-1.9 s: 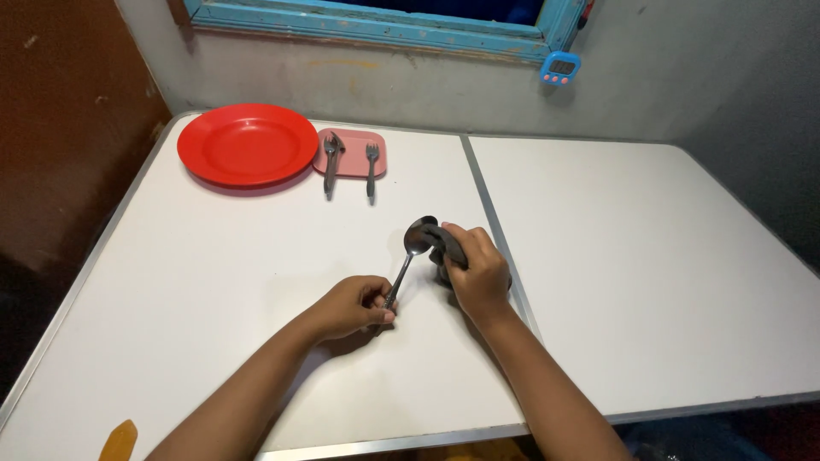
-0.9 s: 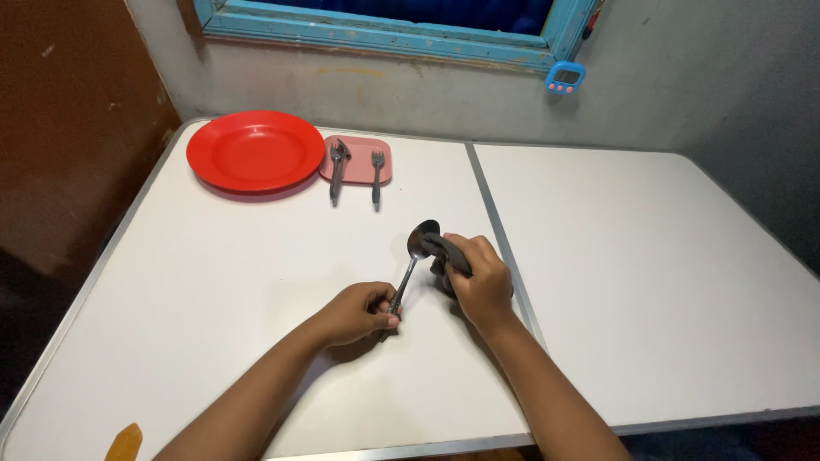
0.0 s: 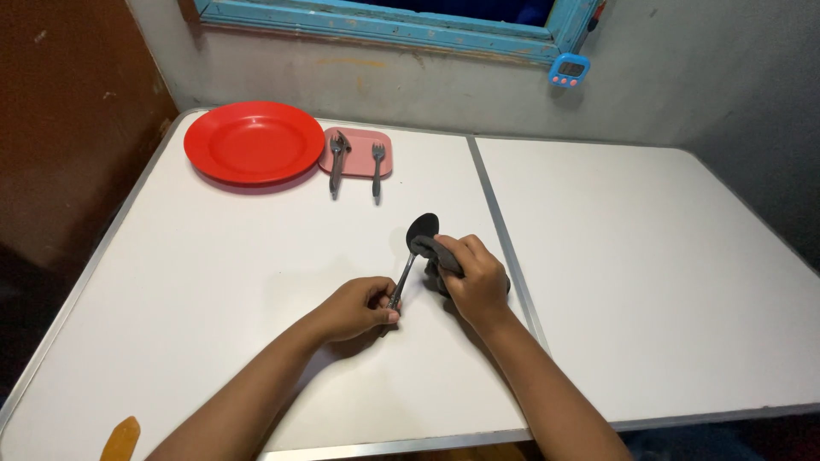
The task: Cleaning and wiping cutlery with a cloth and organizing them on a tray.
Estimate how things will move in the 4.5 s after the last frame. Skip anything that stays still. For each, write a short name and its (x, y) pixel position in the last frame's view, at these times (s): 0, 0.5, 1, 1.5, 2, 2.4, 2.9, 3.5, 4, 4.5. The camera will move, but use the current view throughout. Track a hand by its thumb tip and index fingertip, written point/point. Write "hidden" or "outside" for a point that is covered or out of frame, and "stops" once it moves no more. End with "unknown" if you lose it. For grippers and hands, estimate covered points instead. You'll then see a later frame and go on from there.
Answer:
dark grey cloth: (445, 268) (442, 269) (434, 292) (433, 291) (433, 292) (433, 292) (431, 290) (438, 293) (456, 266) (437, 294)
right hand: (442, 260)/(439, 238) (437, 260)/(433, 240) (415, 291)/(404, 269) (414, 292)/(403, 270) (414, 292)/(402, 270) (413, 291)/(403, 270) (415, 293)/(403, 269) (411, 288)/(403, 262) (444, 250)/(447, 232) (409, 290)/(406, 267)

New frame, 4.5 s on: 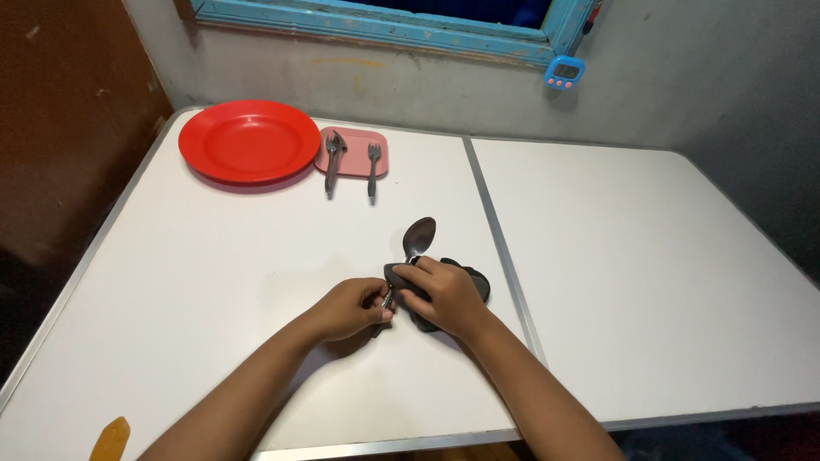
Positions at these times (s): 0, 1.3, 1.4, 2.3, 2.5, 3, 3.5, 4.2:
dark grey cloth: (432, 295) (448, 261) (443, 264) (448, 262) (440, 272) (453, 263) (440, 281) (449, 268)
left hand: (390, 316)/(382, 313) (381, 292)/(400, 296) (378, 288)/(395, 292) (384, 268)/(389, 302) (379, 266)/(385, 299) (389, 275)/(391, 307) (385, 271)/(388, 304) (390, 277)/(389, 310)
right hand: (403, 290)/(401, 267) (449, 242)/(453, 228) (442, 246)/(449, 230) (445, 241)/(452, 225) (428, 257)/(432, 238) (447, 241)/(453, 225) (419, 268)/(423, 246) (438, 248)/(444, 231)

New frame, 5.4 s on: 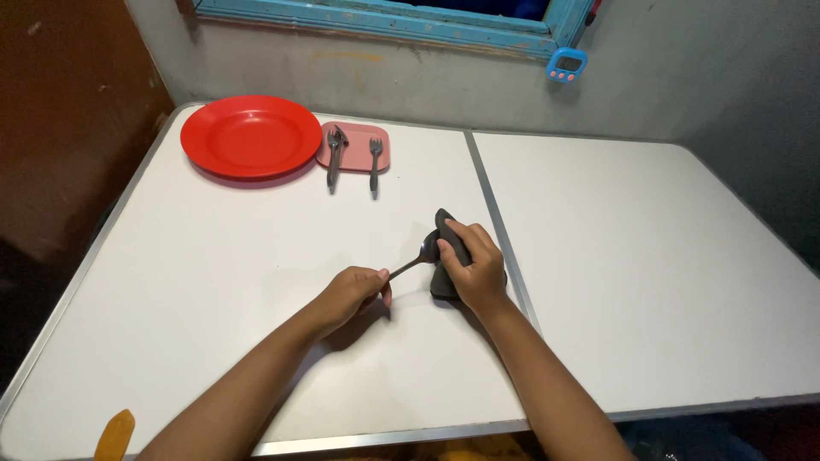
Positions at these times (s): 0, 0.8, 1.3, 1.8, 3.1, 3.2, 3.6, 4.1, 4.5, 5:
large metal spoon: (406, 266) (402, 247) (413, 263) (400, 286) (370, 264) (358, 251) (383, 283) (343, 245) (363, 244) (352, 264)
dark grey cloth: (448, 260) (458, 254) (431, 289) (423, 306) (427, 314) (427, 314) (424, 296) (428, 297) (408, 326) (408, 326)
left hand: (387, 272)/(387, 307) (383, 274)/(398, 271) (396, 291)/(398, 284) (384, 267)/(381, 259) (347, 236)/(343, 242) (332, 227)/(329, 233) (359, 253)/(356, 257) (310, 220)/(307, 228) (328, 229)/(323, 239) (334, 241)/(341, 225)
right hand: (442, 242)/(448, 224) (466, 224)/(470, 213) (419, 262)/(417, 256) (398, 281)/(398, 284) (392, 292)/(393, 293) (392, 293)/(393, 293) (400, 281)/(399, 265) (397, 293)/(395, 272) (402, 289)/(375, 289) (386, 321)/(379, 305)

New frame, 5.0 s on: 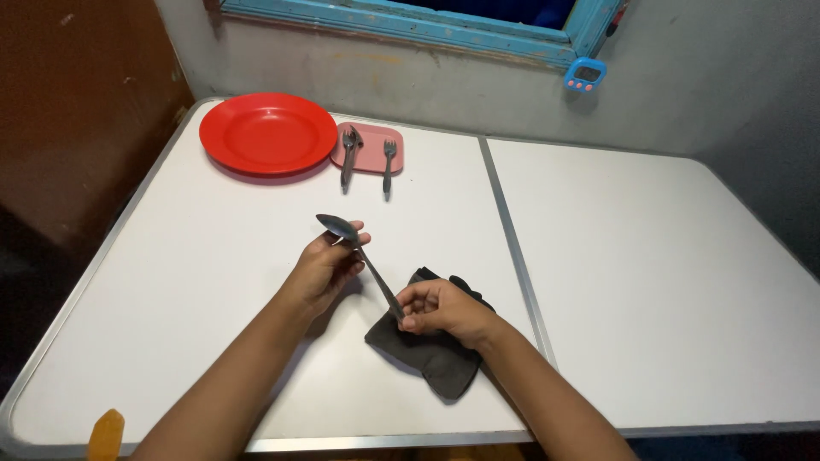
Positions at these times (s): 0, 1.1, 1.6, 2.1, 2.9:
large metal spoon: (369, 265) (384, 179) (389, 184) (412, 177) (398, 190)
left hand: (352, 241)/(360, 226) (387, 224)/(395, 223) (400, 221)/(403, 219) (379, 218)/(371, 199) (386, 228)/(386, 210)
right hand: (401, 324)/(394, 307) (389, 204)/(390, 201) (406, 206)/(404, 205) (415, 208)/(422, 196) (404, 206)/(405, 206)

